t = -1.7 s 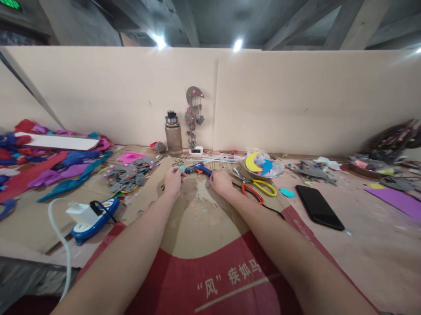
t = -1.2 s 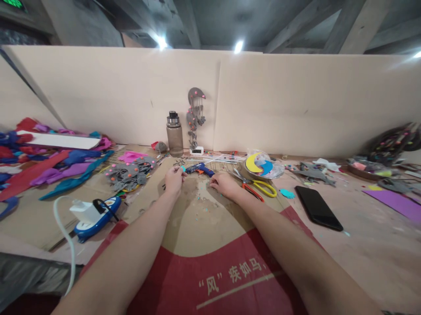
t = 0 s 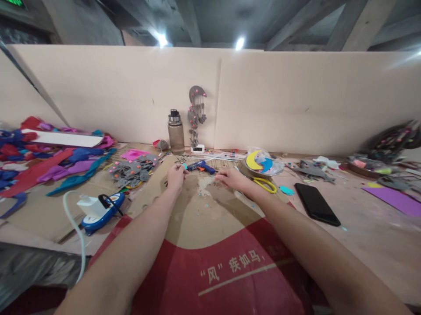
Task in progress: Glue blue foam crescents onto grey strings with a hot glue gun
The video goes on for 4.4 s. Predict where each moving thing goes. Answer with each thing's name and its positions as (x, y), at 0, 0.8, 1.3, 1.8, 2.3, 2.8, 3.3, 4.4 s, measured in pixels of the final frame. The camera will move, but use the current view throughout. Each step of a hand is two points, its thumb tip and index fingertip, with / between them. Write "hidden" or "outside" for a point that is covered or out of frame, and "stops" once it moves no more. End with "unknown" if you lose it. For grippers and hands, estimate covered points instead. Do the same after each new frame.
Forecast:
small teal foam piece: (185, 166) (186, 166) (185, 167) (185, 166) (186, 167) (185, 167) (190, 167) (220, 189)
left hand: (185, 166)/(185, 168) (185, 166)/(186, 168) (185, 166)/(185, 167) (184, 167)/(185, 168) (185, 167)/(185, 168) (185, 167)/(185, 168) (190, 166)/(190, 169) (225, 185)/(219, 185)
right hand: (217, 177)/(217, 184) (198, 200)/(200, 185) (200, 215)/(201, 194) (178, 279)/(171, 235) (239, 220)/(240, 203) (205, 241)/(198, 212) outside (222, 185)/(221, 183)

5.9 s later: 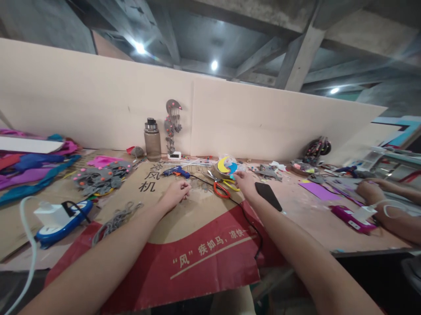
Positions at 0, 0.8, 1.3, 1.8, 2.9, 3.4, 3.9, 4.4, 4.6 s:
orange-handled scissors: (219, 189) (219, 189) (219, 189) (218, 190) hidden hidden hidden (241, 179) (241, 179)
yellow-handled scissors: (230, 185) (230, 185) (230, 185) (221, 183) hidden hidden (253, 180) stops
bundle of grey strings: (117, 221) (117, 221) (117, 221) (117, 221) (117, 221) (117, 221) (112, 231) (107, 242) (132, 218)
left hand: (192, 188)/(189, 191) (192, 187)/(189, 190) (190, 188)/(189, 191) (190, 188)/(189, 191) (192, 191)/(191, 193) (192, 191)/(192, 193) (183, 173)/(182, 176) (133, 155)/(133, 158) (145, 158)/(144, 164)
right hand: (234, 176)/(232, 176) (249, 183)/(249, 180) (224, 184)/(229, 181) (219, 188)/(220, 180) unknown

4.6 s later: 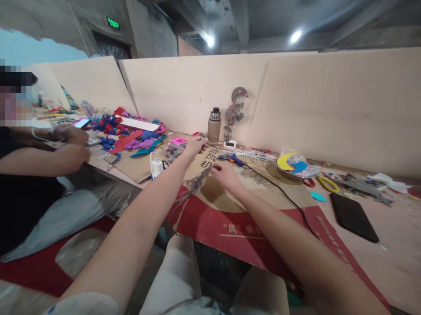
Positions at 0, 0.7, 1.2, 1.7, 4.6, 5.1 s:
bundle of grey strings: (196, 183) (243, 178) (250, 179) (257, 191) (250, 191) (252, 191)
left hand: (210, 140)/(208, 145) (239, 156)/(235, 159) (217, 141)/(217, 142) (230, 118)/(232, 118) (243, 154)/(240, 160) (255, 165)/(248, 171)
right hand: (211, 171)/(210, 173) (288, 159)/(288, 161) (324, 159)/(327, 162) (274, 164)/(274, 159) (277, 175)/(273, 172) (267, 164)/(259, 170)

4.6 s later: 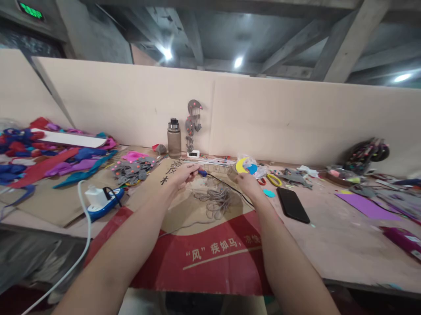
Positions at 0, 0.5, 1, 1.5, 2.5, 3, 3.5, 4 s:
blue foam crescent: (252, 169) (252, 169) (252, 169) (252, 169) hidden hidden (265, 154) (203, 184)
left hand: (202, 165)/(201, 172) (214, 175)/(210, 182) (205, 165)/(205, 170) (221, 181)/(219, 180) (219, 182)/(214, 185) (218, 183)/(215, 185) (216, 179)/(213, 184) (208, 170)/(209, 180)
right hand: (236, 181)/(233, 178) (225, 173)/(220, 179) (220, 182)/(218, 187) (257, 167)/(257, 166) unknown

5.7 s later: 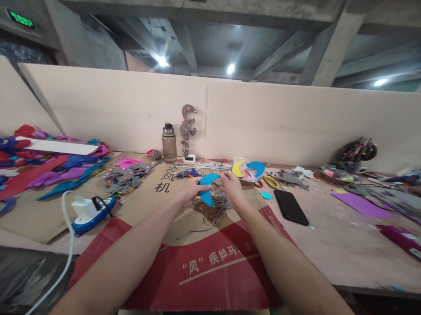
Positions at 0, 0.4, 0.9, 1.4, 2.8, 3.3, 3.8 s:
blue hot glue gun: (191, 173) (191, 173) (191, 173) hidden (189, 173) (193, 162) (215, 165)
bundle of grey strings: (218, 206) (217, 208) (214, 210) (211, 209) (198, 202) (205, 202) hidden
blue foam crescent: (206, 189) (199, 191) (202, 192) (193, 185) (175, 172) (175, 172) hidden
left hand: (214, 186)/(211, 185) (207, 182)/(205, 182) (213, 183)/(209, 183) (201, 174)/(199, 176) (181, 161)/(178, 164) (181, 163)/(177, 166) unknown

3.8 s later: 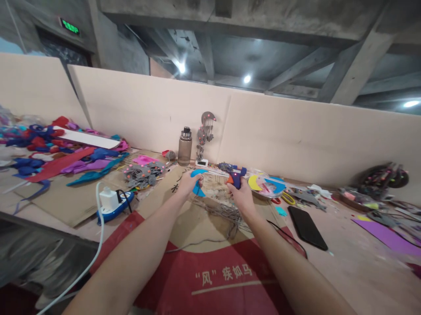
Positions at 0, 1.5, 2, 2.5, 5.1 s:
blue hot glue gun: (234, 173) (231, 177) (232, 177) (232, 177) (223, 191)
blue foam crescent: hidden (201, 181) (201, 181) (201, 181) (210, 187)

